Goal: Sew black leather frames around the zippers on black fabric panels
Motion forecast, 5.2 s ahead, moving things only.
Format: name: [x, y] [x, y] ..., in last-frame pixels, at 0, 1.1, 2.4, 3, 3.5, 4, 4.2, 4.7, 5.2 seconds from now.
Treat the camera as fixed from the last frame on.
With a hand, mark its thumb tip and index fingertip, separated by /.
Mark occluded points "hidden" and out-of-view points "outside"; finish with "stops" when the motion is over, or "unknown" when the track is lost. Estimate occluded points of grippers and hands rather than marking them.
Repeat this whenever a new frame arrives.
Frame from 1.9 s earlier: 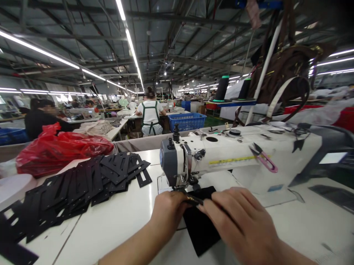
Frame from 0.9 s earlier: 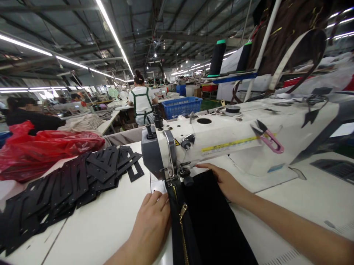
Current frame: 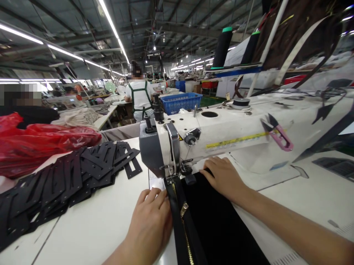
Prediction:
black zippered fabric panel with leather frame: [209, 223] [212, 236] [212, 222] [200, 191] [200, 181] [194, 205] [196, 201] [193, 205] [200, 195]
left hand: [168, 209]/[175, 208] [166, 209]/[176, 197] [176, 237]/[181, 220] [172, 225]/[174, 212] [168, 203]/[173, 195] [169, 201]/[177, 193] [168, 201]/[178, 193] [171, 208]/[173, 197] [171, 222]/[180, 211]
right hand: [202, 169]/[205, 173] [185, 200]/[178, 188] outside [186, 217]/[176, 195] [179, 194]/[171, 180] [178, 180]/[178, 185] [175, 185]/[179, 182] [179, 189]/[176, 186] [186, 233]/[173, 213]

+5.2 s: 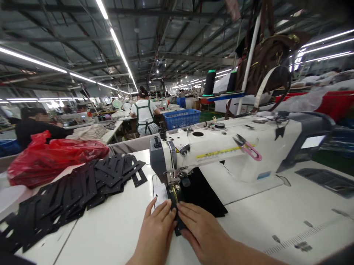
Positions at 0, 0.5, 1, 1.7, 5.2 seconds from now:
black zippered fabric panel with leather frame: [196, 197] [195, 188] [191, 189] [190, 182] [205, 210]
left hand: [173, 219]/[180, 210] [171, 204]/[177, 198] [172, 208]/[176, 205] [170, 194]/[173, 197] [166, 205]/[169, 194]
right hand: [185, 229]/[175, 212] [179, 211]/[172, 198] [183, 204]/[176, 200] [184, 188]/[172, 192] [193, 179]/[192, 182]

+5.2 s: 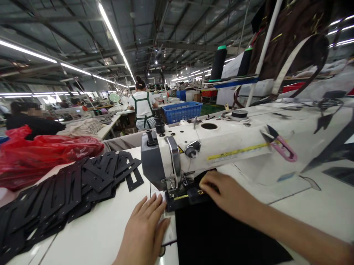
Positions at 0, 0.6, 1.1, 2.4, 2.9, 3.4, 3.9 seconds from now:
black zippered fabric panel with leather frame: [216, 228] [225, 216] [219, 226] [210, 216] [217, 209] [230, 209] outside
left hand: [165, 221]/[169, 205] [167, 213]/[176, 208] [173, 212]/[177, 209] [168, 203]/[172, 208] [166, 204]/[172, 206] [157, 216]/[165, 201] outside/[209, 255]
right hand: [199, 185]/[198, 188] [183, 210]/[171, 199] [186, 209]/[175, 199] [184, 204]/[173, 199] [183, 205]/[169, 200] [194, 205]/[189, 185] outside/[265, 242]

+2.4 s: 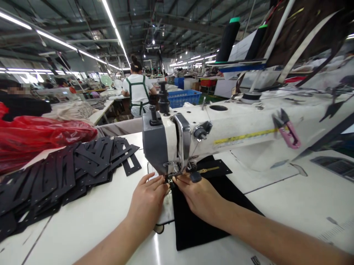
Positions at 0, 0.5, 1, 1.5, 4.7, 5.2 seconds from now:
black zippered fabric panel with leather frame: [207, 197] [215, 191] [226, 191] outside hidden hidden
left hand: [167, 186]/[171, 191] [165, 187]/[170, 189] [155, 198]/[164, 185] [201, 258]/[206, 231] unknown
right hand: [183, 187]/[171, 183] [182, 188]/[168, 184] [191, 188]/[187, 170] [272, 263]/[258, 218] outside unknown

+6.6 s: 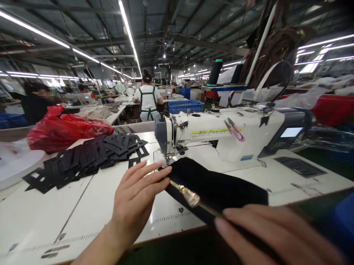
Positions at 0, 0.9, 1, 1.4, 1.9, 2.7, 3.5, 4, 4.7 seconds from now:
black fabric panel with gold zipper: [213, 191] [195, 191] [194, 191] [199, 221] [200, 212] [197, 192] [192, 189] [190, 189] [194, 190]
black slotted leather frame: [134, 162] [134, 162] [134, 162] [134, 162] [134, 162] [134, 162] [134, 162] [134, 162] [146, 189]
left hand: [157, 185]/[171, 186] [174, 194]/[176, 201] [177, 194]/[179, 201] [172, 232]/[179, 210] [182, 230]/[180, 188] [186, 207]/[175, 172] [185, 214]/[174, 172] [182, 215]/[172, 169] [139, 231]/[149, 196]

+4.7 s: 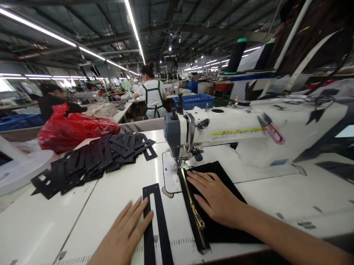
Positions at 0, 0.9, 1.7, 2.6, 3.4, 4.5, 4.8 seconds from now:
black fabric panel with gold zipper: [215, 206] [214, 206] [212, 192] [213, 201] [209, 186] [209, 178] [207, 178]
black slotted leather frame: [155, 228] [185, 211] [178, 193] [187, 205] [188, 192] [178, 183] [177, 184]
left hand: [147, 261]/[159, 216] [175, 191]/[183, 184] [176, 190]/[184, 179] [178, 191]/[186, 183] [178, 181]/[185, 175] [178, 183]/[186, 171] [174, 182]/[184, 173]
right hand: [196, 194]/[185, 179] [198, 202]/[185, 179] [198, 196]/[188, 175] [198, 199]/[183, 179] [195, 187]/[181, 171] [193, 179]/[186, 163] [194, 179]/[189, 162]

